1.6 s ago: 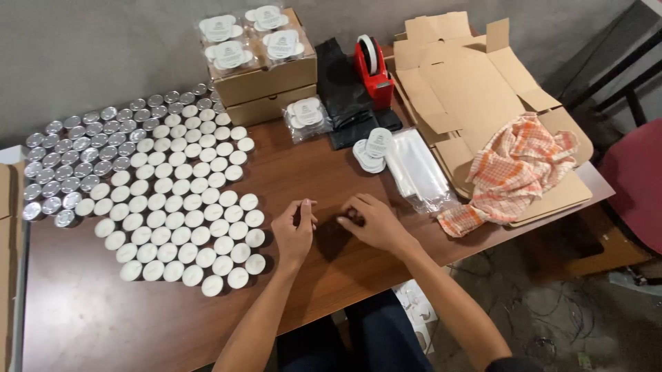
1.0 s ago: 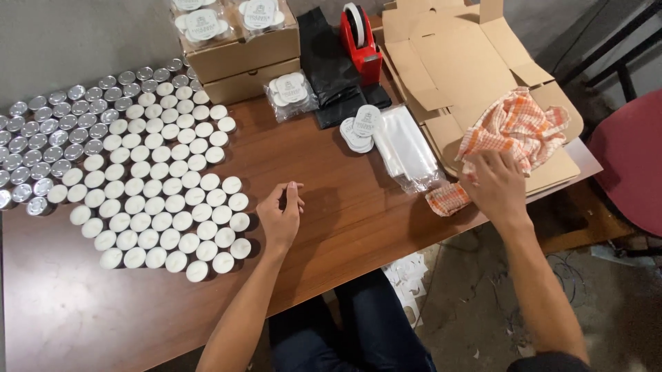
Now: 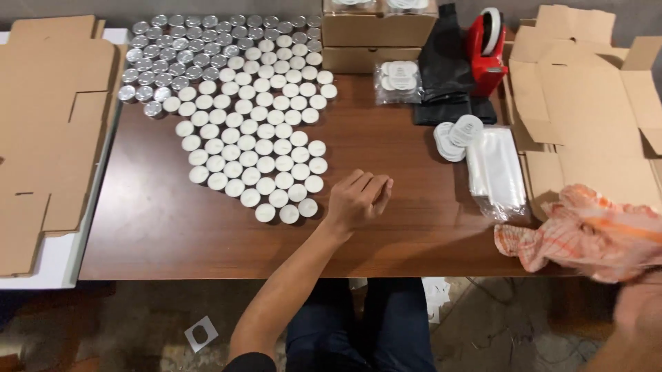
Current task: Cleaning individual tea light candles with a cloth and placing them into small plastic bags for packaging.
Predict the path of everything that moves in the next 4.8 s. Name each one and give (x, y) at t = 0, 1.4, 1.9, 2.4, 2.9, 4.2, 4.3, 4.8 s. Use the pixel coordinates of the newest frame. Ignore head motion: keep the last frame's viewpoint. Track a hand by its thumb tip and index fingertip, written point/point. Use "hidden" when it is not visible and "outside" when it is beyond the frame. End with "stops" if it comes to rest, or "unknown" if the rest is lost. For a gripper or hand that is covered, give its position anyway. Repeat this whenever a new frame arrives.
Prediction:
orange and white checked cloth: (590, 236) (544, 243) (514, 225) (498, 220) (493, 218) (493, 218) (494, 217) (500, 218)
white tea light candle: (317, 148) (323, 150) (373, 147) (378, 163) (381, 163) (383, 165) (382, 165) (387, 167)
left hand: (387, 179)/(382, 185) (331, 152)/(316, 144) (381, 154)/(377, 134) (383, 171)/(380, 148) (388, 172)/(382, 149) (391, 176)/(371, 161) (390, 176)/(371, 161) (390, 176)/(377, 163)
right hand: (657, 258)/(636, 207) (428, 190)/(428, 186) (398, 152)/(394, 145) (391, 166)/(388, 156) (394, 167)/(389, 159) (396, 168)/(392, 161) (397, 169)/(390, 160) (402, 171)/(391, 154)

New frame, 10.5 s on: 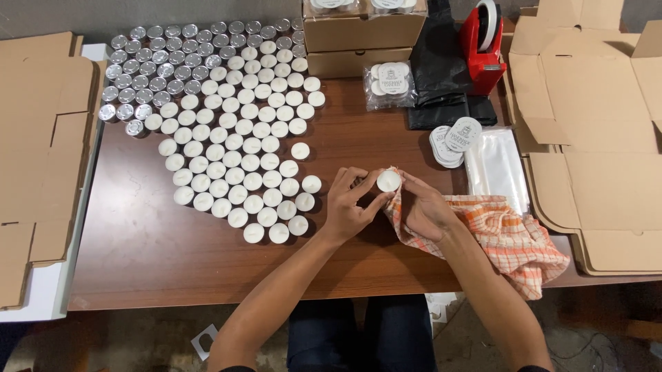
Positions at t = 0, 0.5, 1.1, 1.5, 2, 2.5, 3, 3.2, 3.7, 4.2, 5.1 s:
white tea light candle: (389, 181) (384, 180) (380, 178) (370, 151) (403, 137) stops
white tea light candle: (300, 151) (300, 151) (300, 151) (300, 151) (300, 151) (299, 151) (299, 150) (316, 147) (384, 178) (381, 179) (387, 183)
left hand: (390, 190)/(382, 170) (387, 189)/(376, 171) (384, 187)/(374, 168) (375, 161)/(361, 147) (406, 148)/(393, 137) (349, 141)/(330, 128) (308, 155)/(289, 149) (327, 156)/(314, 144) (389, 186)/(381, 165) (388, 189)/(380, 166) (393, 191)/(386, 170)
right hand: (400, 182)/(392, 174) (397, 180)/(389, 173) (391, 179)/(388, 173) (410, 168)/(410, 163) (408, 170)/(410, 166) (410, 167)/(410, 164) (410, 168)/(409, 163) (406, 168)/(405, 161) (398, 177)/(396, 165) (398, 180)/(390, 170) (403, 179)/(396, 173)

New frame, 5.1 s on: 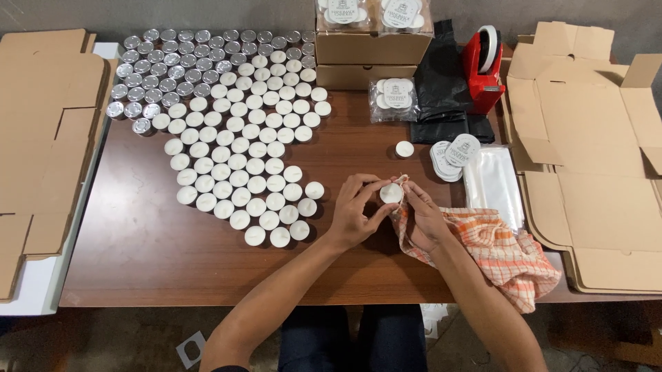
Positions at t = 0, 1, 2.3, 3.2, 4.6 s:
white tea light candle: (391, 193) (389, 194) (389, 192) (387, 192) (394, 154)
left hand: (395, 202)/(389, 181) (393, 203)/(387, 181) (391, 202)/(386, 179) (389, 200)/(384, 177) (397, 162)/(385, 147)
right hand: (404, 191)/(398, 185) (402, 200)/(394, 179) (403, 193)/(399, 185) (402, 195)/(397, 190) (427, 180)/(428, 183)

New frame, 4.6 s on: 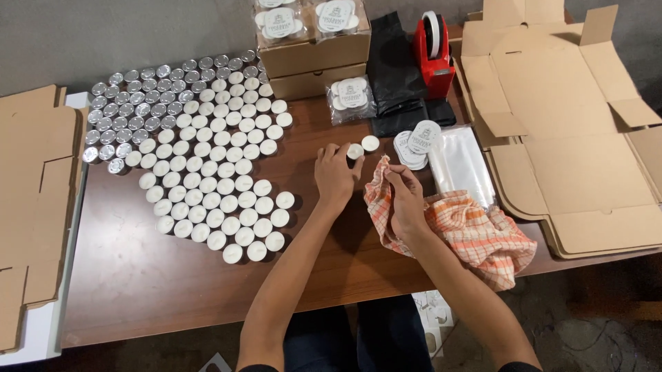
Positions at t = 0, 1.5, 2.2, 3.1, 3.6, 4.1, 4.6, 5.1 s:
white tea light candle: (284, 199) (318, 181) (338, 187) (344, 196) (343, 196) (339, 193) (346, 200) (343, 199)
left hand: (362, 159)/(349, 147) (327, 192)/(316, 173) (343, 197)/(335, 177) (350, 205)/(343, 185) (348, 204)/(343, 184) (344, 201)/(338, 182) (351, 208)/(345, 188) (351, 209)/(344, 189)
right hand: (386, 172)/(386, 175) (367, 180)/(365, 178) (354, 193)/(352, 186) (363, 193)/(361, 194) (363, 194)/(361, 192) (358, 199)/(357, 194) (366, 199)/(360, 189) (364, 197)/(364, 192)

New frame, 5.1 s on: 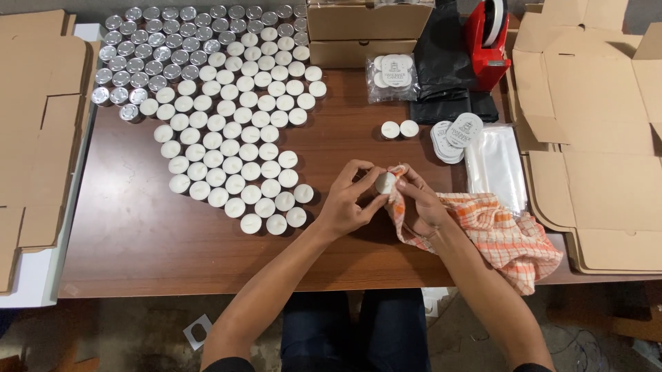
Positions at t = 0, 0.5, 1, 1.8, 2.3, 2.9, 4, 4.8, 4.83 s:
white tea light candle: (385, 183) (385, 182) (368, 163) (372, 130) stops
white tea light candle: (303, 193) (303, 193) (303, 193) (303, 193) (305, 194) (306, 194) (383, 170) (379, 176) (379, 176)
left hand: (388, 194)/(385, 173) (388, 193)/(383, 170) (371, 174)/(363, 153) (372, 141)/(365, 118) (351, 175)/(338, 153) (314, 203)/(304, 186) (386, 179)/(382, 157) (383, 184)/(380, 165) (383, 185)/(380, 165)
right hand: (397, 183)/(397, 178) (397, 189)/(393, 174) (397, 174)/(399, 172) (393, 176)/(393, 170) (394, 174)/(394, 169) (392, 175)/(392, 170) (393, 173)/(387, 156) (389, 179)/(385, 167) (390, 179)/(386, 170)

